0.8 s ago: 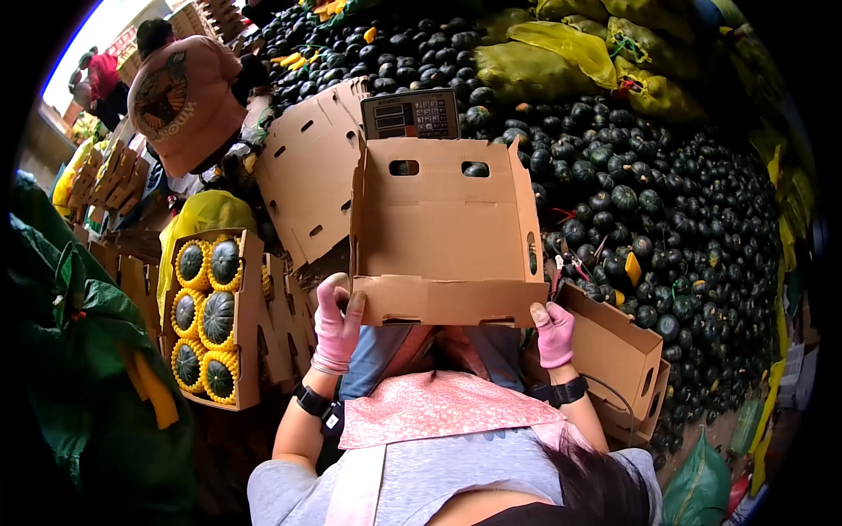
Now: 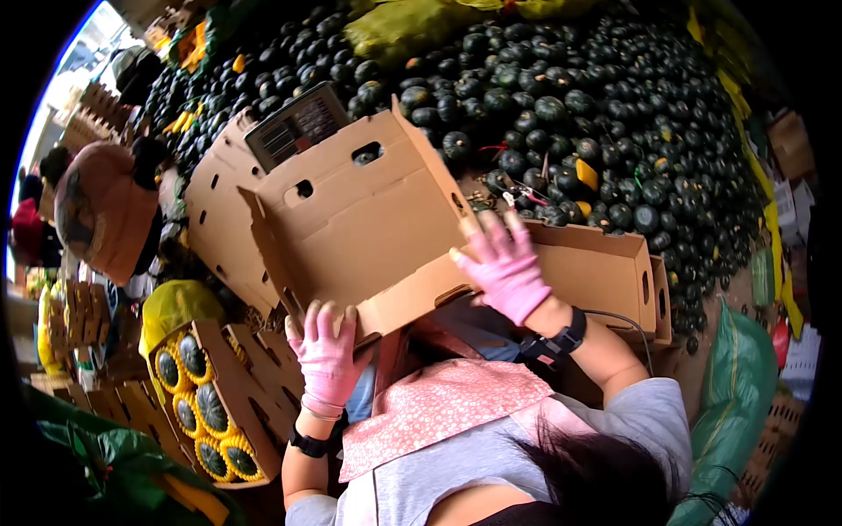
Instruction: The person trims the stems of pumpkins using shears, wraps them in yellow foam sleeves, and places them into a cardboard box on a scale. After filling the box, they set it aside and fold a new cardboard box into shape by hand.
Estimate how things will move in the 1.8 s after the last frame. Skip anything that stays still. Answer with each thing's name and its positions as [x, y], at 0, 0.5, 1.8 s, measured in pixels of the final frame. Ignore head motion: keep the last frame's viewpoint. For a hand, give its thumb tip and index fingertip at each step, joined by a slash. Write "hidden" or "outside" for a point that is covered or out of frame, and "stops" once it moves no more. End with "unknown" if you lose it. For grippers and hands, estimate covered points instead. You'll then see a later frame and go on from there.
open brown cardboard box: [366, 224] [394, 278] [448, 339]
left hand: [369, 344]/[352, 313] [285, 298]/[252, 272] [280, 366]/[285, 322]
right hand: [469, 285]/[458, 247] [468, 210]/[467, 155] [521, 199]/[475, 197]

